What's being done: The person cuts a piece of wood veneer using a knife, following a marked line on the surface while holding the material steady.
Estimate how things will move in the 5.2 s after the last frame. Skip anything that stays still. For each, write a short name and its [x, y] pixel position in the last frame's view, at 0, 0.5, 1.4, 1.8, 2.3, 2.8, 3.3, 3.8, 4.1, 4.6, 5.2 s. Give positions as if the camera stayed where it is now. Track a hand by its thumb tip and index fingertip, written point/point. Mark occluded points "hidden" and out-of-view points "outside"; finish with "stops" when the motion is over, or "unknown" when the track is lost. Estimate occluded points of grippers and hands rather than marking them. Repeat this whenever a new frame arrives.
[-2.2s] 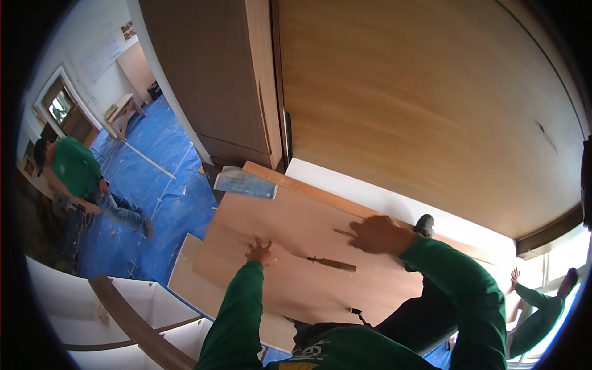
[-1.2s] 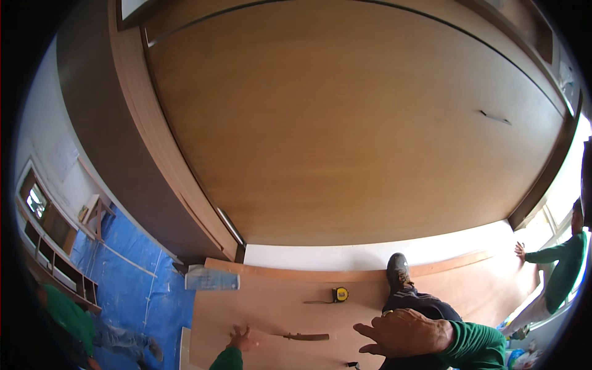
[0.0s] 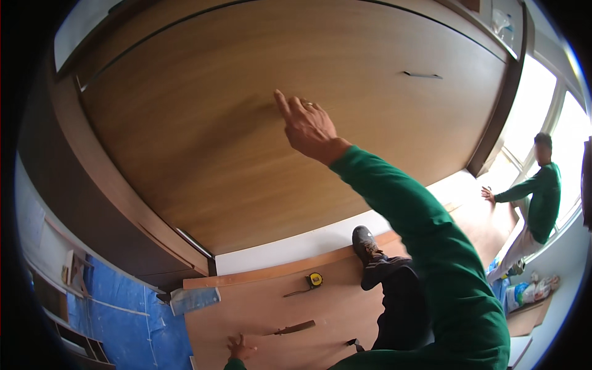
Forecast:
right hand: [293, 125]/[282, 94] [291, 135]/[278, 106] [345, 107]/[370, 80] [344, 137]/[367, 108] [345, 171]/[361, 150] [328, 174]/[337, 177] [332, 170]/[340, 169] [328, 176]/[331, 173] [341, 165]/[339, 163] [330, 174]/[334, 172] [341, 143]/[350, 145]

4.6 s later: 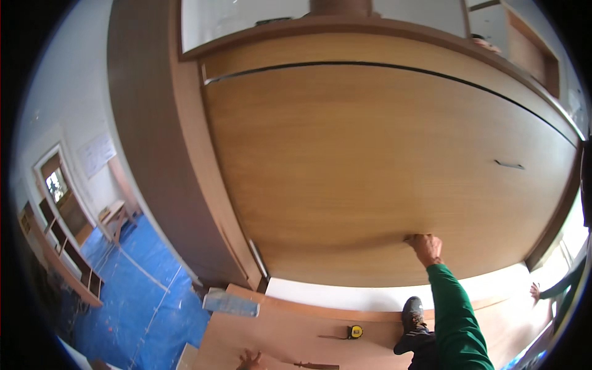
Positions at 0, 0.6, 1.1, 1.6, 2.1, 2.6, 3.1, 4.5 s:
left hand: outside/[259, 352] outside/[256, 350] [270, 358]/[260, 338] [272, 355]/[261, 335] [267, 366]/[256, 350] [272, 367]/[262, 351] [262, 350]/[249, 340] [261, 335]/[240, 334]
right hand: [409, 241]/[412, 240] [428, 216]/[434, 219] [435, 210]/[460, 195] [421, 228]/[446, 209] [422, 235]/[443, 216] [425, 239]/[442, 216] [424, 248]/[435, 223] outside/[321, 367]

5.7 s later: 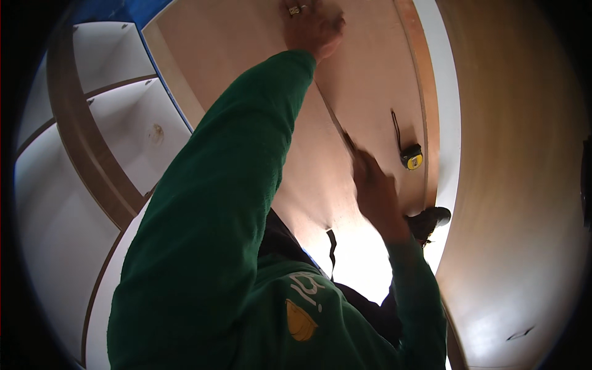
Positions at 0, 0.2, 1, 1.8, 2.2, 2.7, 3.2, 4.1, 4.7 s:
hand saw with wooden handle: [347, 140] [336, 118] [351, 151] [387, 233] [359, 184] [389, 229] [377, 210] [391, 242] [390, 239]
right hand: [355, 167]/[358, 150] [346, 146]/[349, 134] [360, 185]/[363, 166] [393, 259]/[392, 237] [364, 211]/[369, 192] [395, 248]/[394, 228] [383, 236]/[380, 220] [391, 261]/[394, 241] [390, 268]/[394, 241]

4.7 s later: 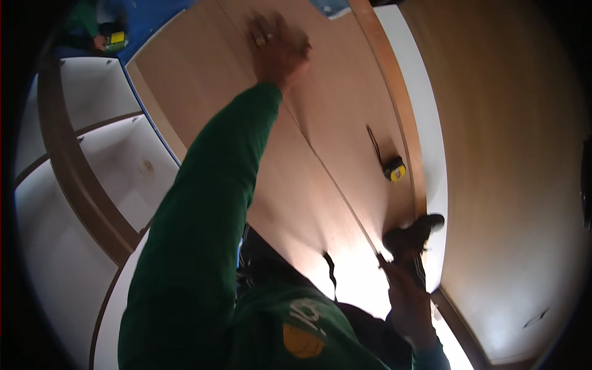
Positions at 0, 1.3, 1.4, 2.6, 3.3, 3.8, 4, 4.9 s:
hand saw with wooden handle: [378, 254] [373, 241] [384, 264] [339, 189] [337, 184] [322, 164] [337, 186] [323, 164]
right hand: [383, 282]/[384, 256] [380, 263]/[374, 241] [397, 291]/[392, 268] [352, 222]/[351, 206] [351, 217]/[350, 200] [336, 196]/[338, 187] [351, 220]/[351, 206] [328, 183]/[330, 172]

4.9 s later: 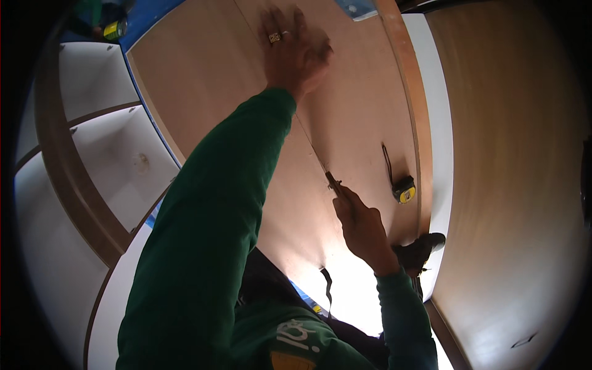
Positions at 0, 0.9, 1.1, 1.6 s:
hand saw with wooden handle: [333, 182] [377, 268] [335, 184] [382, 275]
right hand: [337, 204]/[339, 191] [382, 286]/[379, 267] [339, 205]/[341, 195] [389, 303]/[388, 285]

